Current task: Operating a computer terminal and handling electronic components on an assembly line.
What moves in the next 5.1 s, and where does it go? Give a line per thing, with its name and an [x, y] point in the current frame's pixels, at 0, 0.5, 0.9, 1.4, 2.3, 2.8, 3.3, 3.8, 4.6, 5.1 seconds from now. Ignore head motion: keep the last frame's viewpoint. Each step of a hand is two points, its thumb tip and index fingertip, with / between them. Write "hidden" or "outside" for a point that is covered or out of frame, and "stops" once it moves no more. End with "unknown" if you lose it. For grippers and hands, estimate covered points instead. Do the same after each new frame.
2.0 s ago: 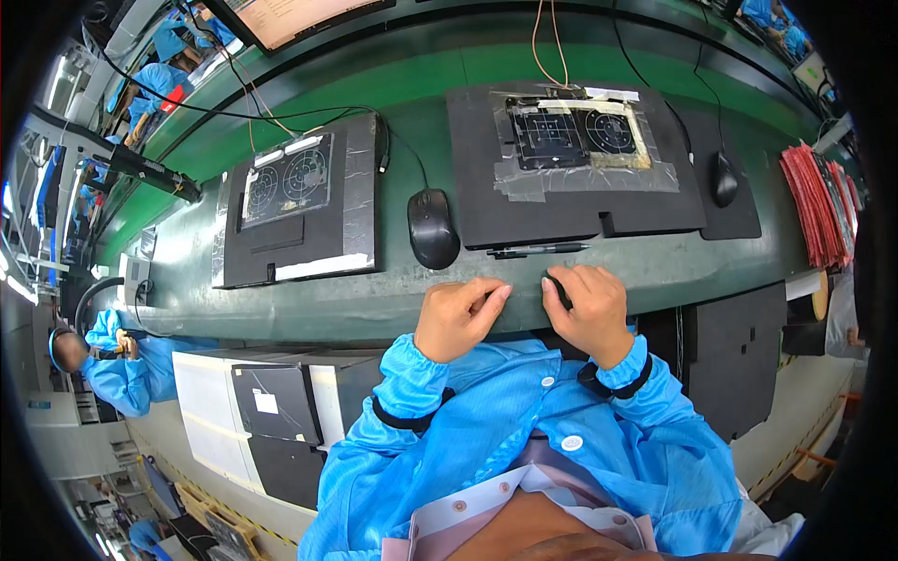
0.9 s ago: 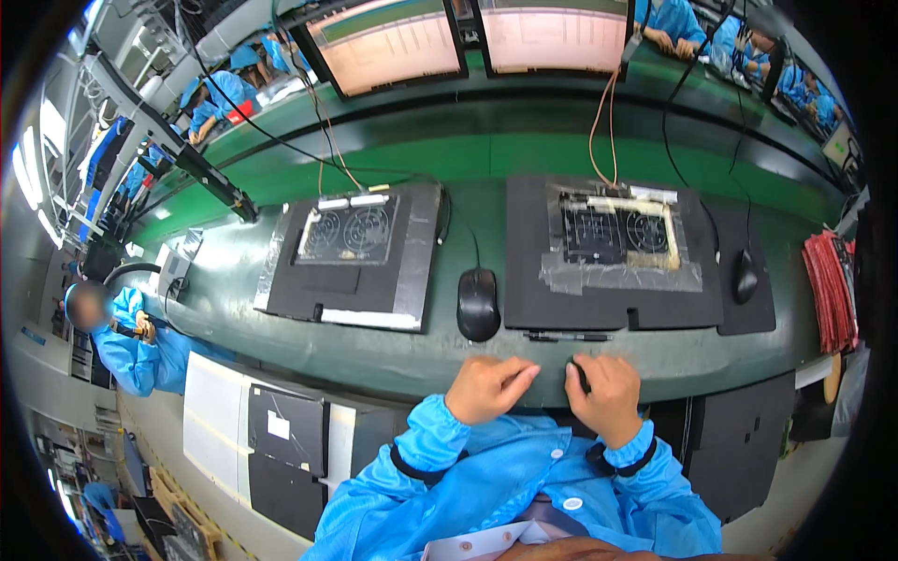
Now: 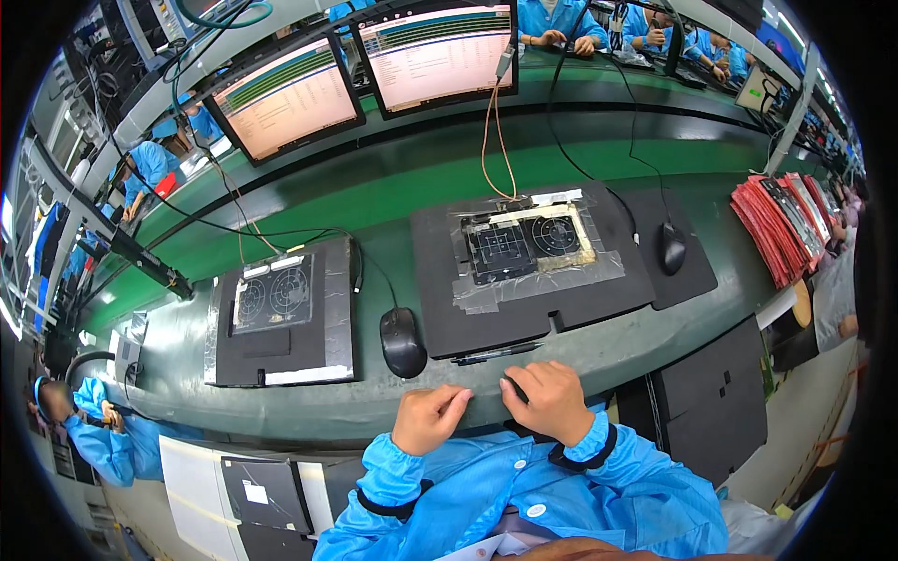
right hand: [507, 383]/[514, 374] [505, 384]/[509, 375] [504, 384]/[511, 378] [503, 384]/[510, 376] [504, 384]/[511, 375] [504, 384]/[511, 376] [505, 384]/[510, 376] [506, 383]/[511, 374] [503, 385]/[509, 378] [638, 281]/[639, 273]

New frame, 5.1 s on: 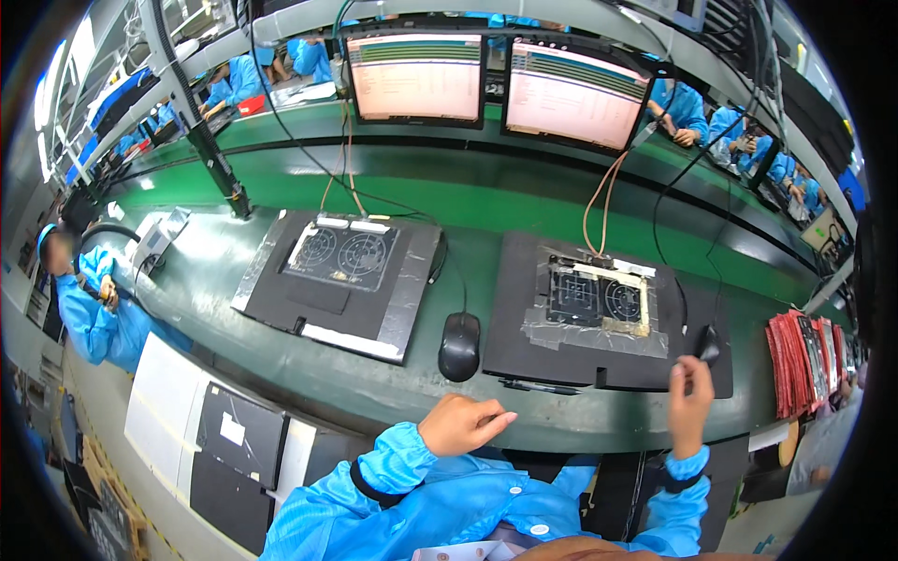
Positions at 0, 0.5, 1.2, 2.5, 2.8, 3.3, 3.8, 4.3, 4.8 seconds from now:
left hand: [510, 421]/[499, 421] [502, 418]/[492, 418] [498, 413]/[489, 415] [505, 419]/[496, 418] [498, 416]/[488, 417] [484, 408]/[473, 412] stops
right hand: [678, 372]/[682, 365] [721, 348]/[730, 343] [728, 352]/[725, 350] [728, 353]/[733, 349] [724, 349]/[729, 352] stops

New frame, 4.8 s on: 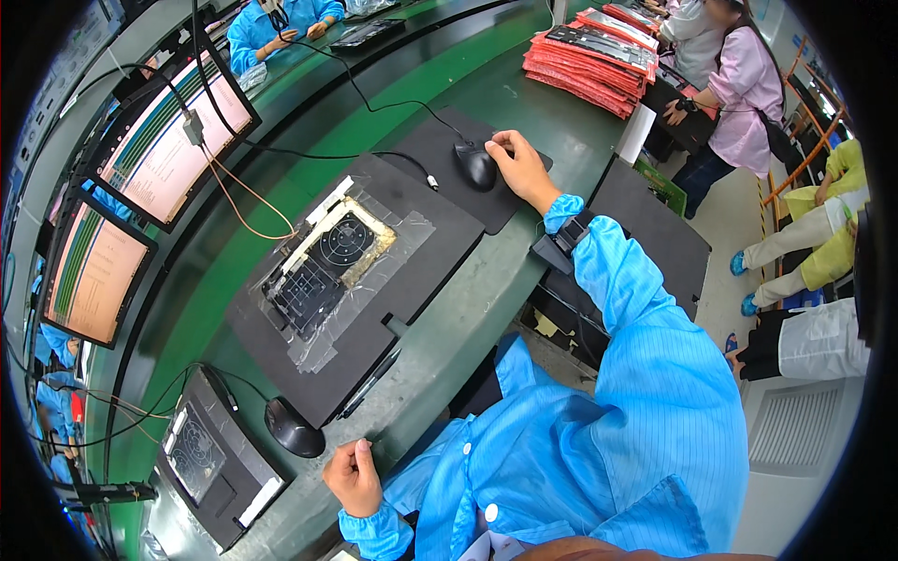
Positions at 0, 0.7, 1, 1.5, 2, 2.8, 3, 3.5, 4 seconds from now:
right hand: [489, 145]/[494, 143] [490, 146]/[495, 142] [490, 145]/[496, 142] [488, 146]/[493, 142] [490, 145]/[496, 140] [489, 147]/[494, 142] [486, 147]/[493, 144] [483, 151]/[493, 145] [473, 155]/[485, 147]

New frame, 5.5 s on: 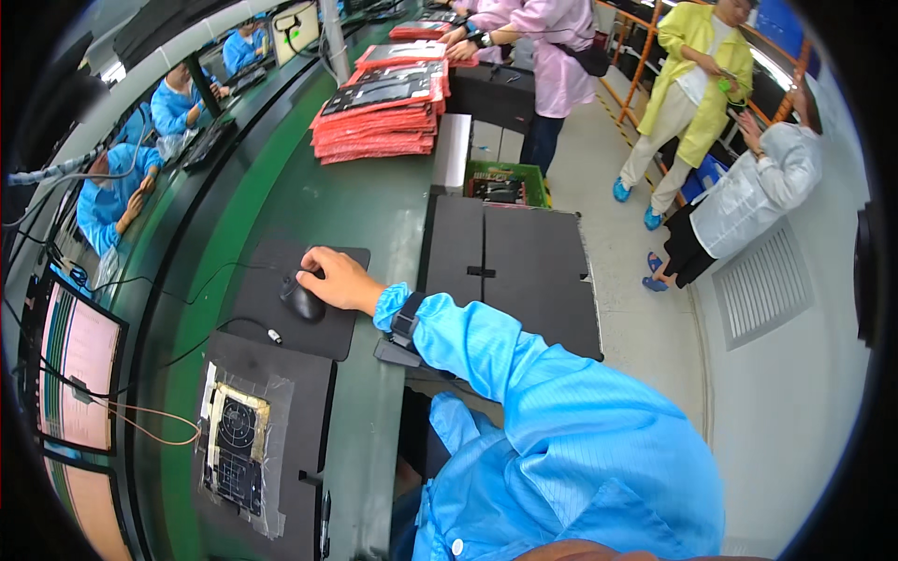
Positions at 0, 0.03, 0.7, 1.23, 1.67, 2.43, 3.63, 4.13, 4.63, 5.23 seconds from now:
right hand: [301, 277]/[309, 265] [301, 277]/[308, 266] [300, 271]/[311, 267] [300, 263]/[309, 266] [302, 260]/[310, 264] [313, 246]/[315, 249] [321, 251]/[323, 249] stops

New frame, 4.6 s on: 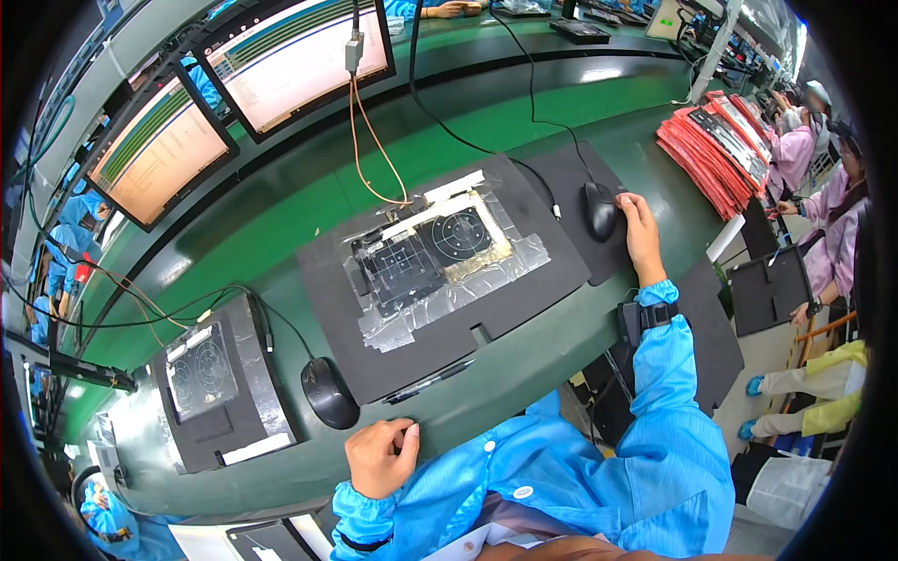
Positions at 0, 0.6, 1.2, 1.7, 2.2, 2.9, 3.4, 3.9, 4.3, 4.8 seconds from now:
right hand: [625, 197]/[619, 196] [624, 198]/[619, 196] [621, 198]/[618, 196] [619, 199]/[617, 197] [619, 201]/[617, 198] [616, 200]/[614, 197] [631, 191]/[625, 187] [636, 178]/[622, 178] [634, 178]/[623, 176] [634, 187]/[624, 182]

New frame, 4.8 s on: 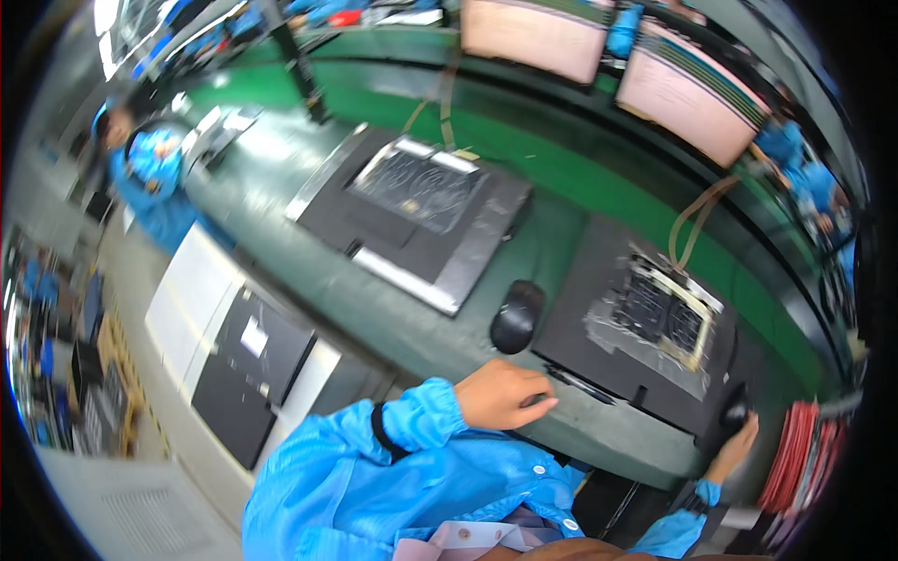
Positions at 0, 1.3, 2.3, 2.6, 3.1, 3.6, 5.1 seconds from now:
left hand: [551, 410]/[544, 406] [545, 397]/[523, 398] [543, 393]/[520, 399] [543, 393]/[520, 399] [549, 400]/[524, 400] stops

